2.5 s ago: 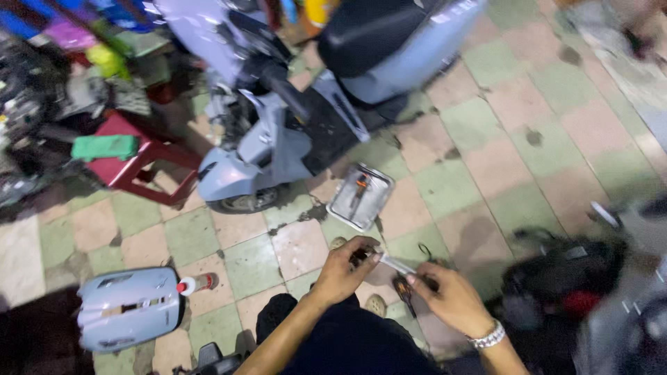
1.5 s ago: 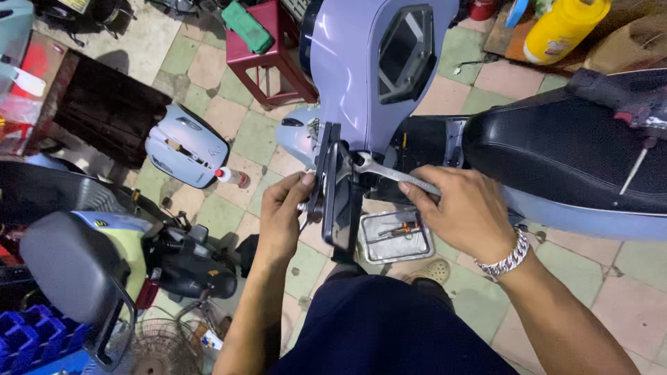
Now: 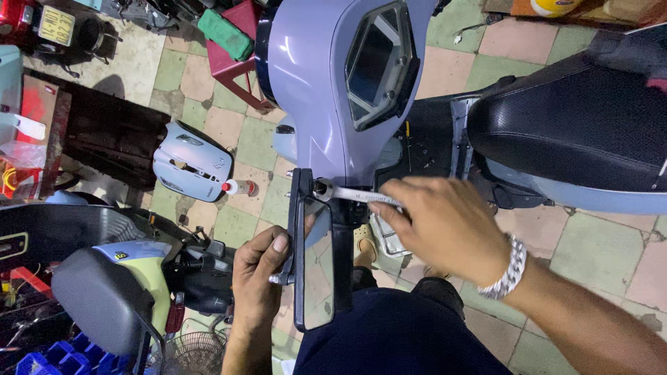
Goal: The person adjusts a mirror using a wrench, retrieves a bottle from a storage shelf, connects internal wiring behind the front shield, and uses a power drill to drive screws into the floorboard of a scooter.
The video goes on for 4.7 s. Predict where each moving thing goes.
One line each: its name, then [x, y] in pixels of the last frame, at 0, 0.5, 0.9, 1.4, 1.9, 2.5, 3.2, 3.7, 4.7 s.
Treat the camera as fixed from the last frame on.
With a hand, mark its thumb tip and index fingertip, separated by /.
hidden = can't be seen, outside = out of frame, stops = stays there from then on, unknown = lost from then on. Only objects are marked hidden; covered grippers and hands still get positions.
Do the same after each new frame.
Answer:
silver wrench: [360, 196] [350, 209] [349, 219] [337, 237] [324, 236] [336, 240] [363, 242] [360, 233] [360, 221]
black rectangular scooter mirror: [315, 262] [314, 263] [312, 267] [311, 260] [292, 256] [292, 256] [296, 259] [301, 264] [305, 257]
left hand: [282, 238]/[290, 259] [283, 236]/[294, 256] [287, 229]/[310, 237] [287, 226]/[311, 230] [340, 277]/[345, 259] [326, 264]/[326, 247] [273, 221]/[311, 240] [300, 238]/[309, 229] [283, 231]/[303, 209]
right hand: [374, 209]/[384, 202] [369, 229]/[372, 237] [371, 236]/[376, 264] [341, 248]/[332, 268] [329, 246]/[319, 270] [346, 279]/[329, 287] [379, 264]/[368, 270] [378, 256]/[367, 262] [376, 238]/[377, 257]

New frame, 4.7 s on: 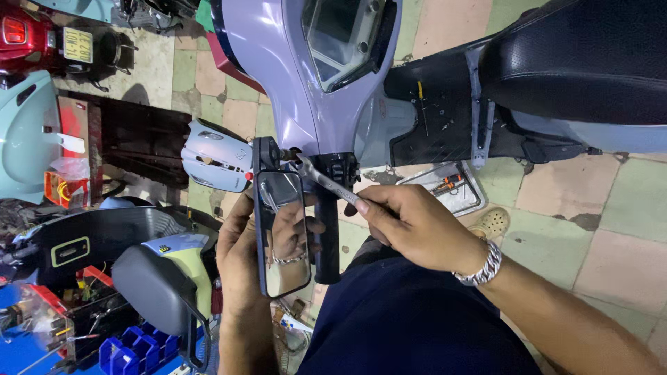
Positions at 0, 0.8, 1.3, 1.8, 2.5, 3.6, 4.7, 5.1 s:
silver wrench: [340, 191] [331, 169] [331, 168] [322, 177] [322, 200] [361, 197] [336, 167] [464, 227]
black rectangular scooter mirror: [282, 233] [287, 235] [294, 229] [279, 224] [279, 224] [305, 220] [290, 228] [296, 250]
left hand: [257, 209]/[277, 185] [267, 204]/[286, 184] [247, 224]/[278, 203] [339, 226]/[320, 195] [337, 239]/[311, 200] [271, 214]/[299, 208] [249, 259]/[326, 238] [309, 339]/[364, 258]
right hand: [357, 207]/[363, 227] [353, 177]/[352, 193] [356, 176]/[356, 192] [349, 185]/[346, 203] [347, 217]/[352, 229] [346, 230]/[355, 214] [334, 194]/[349, 213] [466, 245]/[458, 238]

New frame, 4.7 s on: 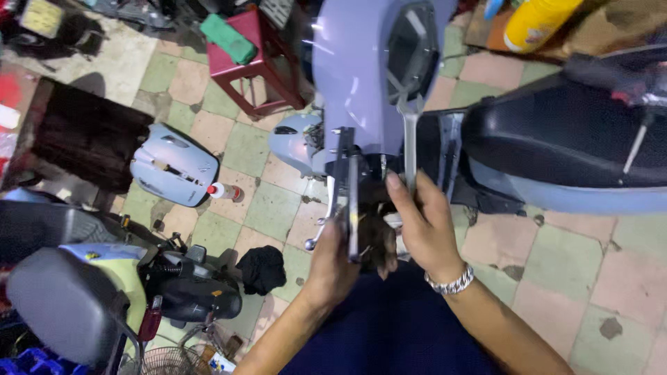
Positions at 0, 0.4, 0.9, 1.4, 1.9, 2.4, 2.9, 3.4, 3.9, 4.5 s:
silver wrench: [410, 156] [466, 240] [458, 236] [427, 196] [424, 173] hidden hidden hidden hidden hidden
black rectangular scooter mirror: [353, 206] [355, 227] [355, 227] [355, 227] [355, 227] [355, 227] hidden hidden hidden hidden
white bottle with red cap: [226, 192] [226, 192] [226, 192] [226, 192] [226, 192] [226, 192] [226, 192] [226, 192] [222, 193] [162, 139]
left hand: [325, 223]/[383, 219] [382, 298]/[411, 243] [458, 252]/[457, 259] [428, 210]/[427, 209] [439, 217]/[436, 219] [377, 272]/[374, 269] [293, 277]/[292, 275] [209, 219]/[212, 219] [220, 189]/[210, 198] [145, 136]/[141, 136]
right hand: [394, 183]/[397, 204] [460, 260]/[451, 255] [462, 263]/[458, 273] [520, 257]/[522, 259] [499, 258]/[499, 255] [396, 265]/[401, 258] [282, 254]/[288, 243] [226, 181]/[235, 178] [230, 193]/[237, 194] [148, 131]/[158, 116]

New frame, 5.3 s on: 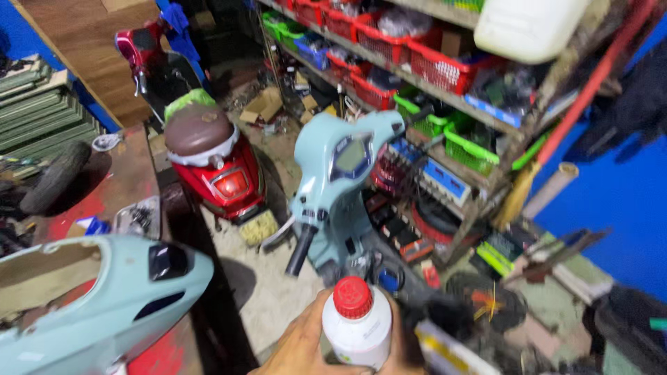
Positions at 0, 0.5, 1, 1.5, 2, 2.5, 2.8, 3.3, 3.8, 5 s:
white bottle with red cap: [356, 328] [307, 181] [310, 121] outside outside hidden hidden hidden hidden hidden
left hand: [358, 371]/[341, 286] [288, 184]/[294, 135] [272, 98]/[284, 71] outside outside [365, 10]/[367, 3] [310, 169]/[317, 171] [307, 360]/[320, 366] outside outside

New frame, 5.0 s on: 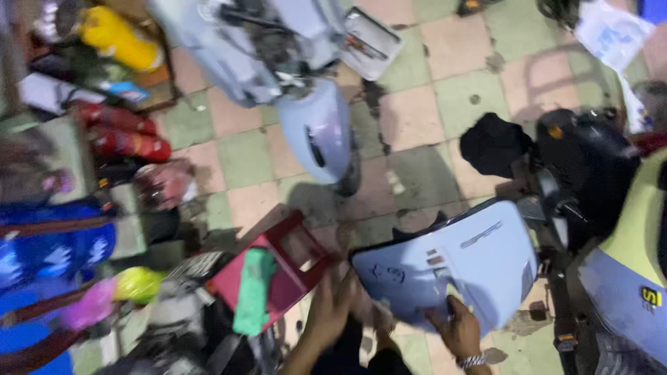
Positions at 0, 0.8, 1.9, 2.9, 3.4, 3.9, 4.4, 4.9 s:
pale blue scooter front shield: [448, 271] [348, 128] [327, 118] stops
black wire with white connector: hidden [319, 65] [345, 128] [308, 56] [303, 51] [323, 73] [314, 76] [308, 75]
left hand: [352, 287]/[335, 267] [172, 116]/[192, 127] [287, 151]/[274, 150] [289, 67]/[299, 73] [298, 77]/[303, 76] [299, 83]/[299, 92] [303, 76]/[303, 83] [300, 72]/[301, 81]
right hand: [424, 308]/[449, 302] [362, 199]/[354, 188] [355, 135]/[362, 127] [310, 43]/[308, 58] [305, 50]/[305, 57] [318, 62]/[322, 73] [309, 71]/[317, 79] [304, 71]/[312, 81]

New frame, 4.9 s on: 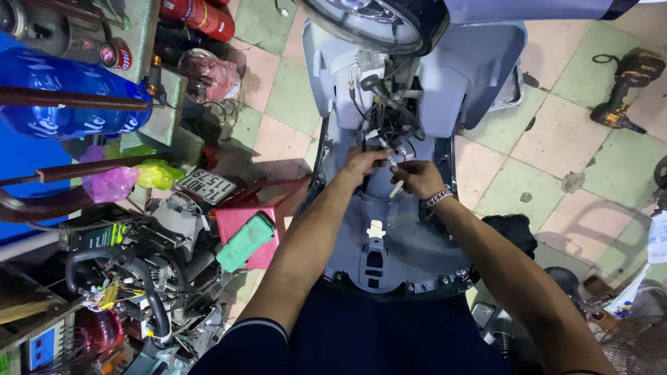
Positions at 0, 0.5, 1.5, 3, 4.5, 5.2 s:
black wire with white connector: [394, 164] [392, 162] [394, 163] [401, 151] [379, 160] [405, 159]
left hand: [390, 152]/[386, 152] [389, 152]/[385, 153] [389, 152]/[386, 156] [359, 164]/[361, 163] [380, 140]/[372, 149] [369, 142]/[360, 144]
right hand: [392, 169]/[394, 173] [394, 165]/[394, 173] [395, 157]/[396, 166] [405, 156]/[398, 159] [378, 168]/[377, 174] [405, 161]/[403, 165]

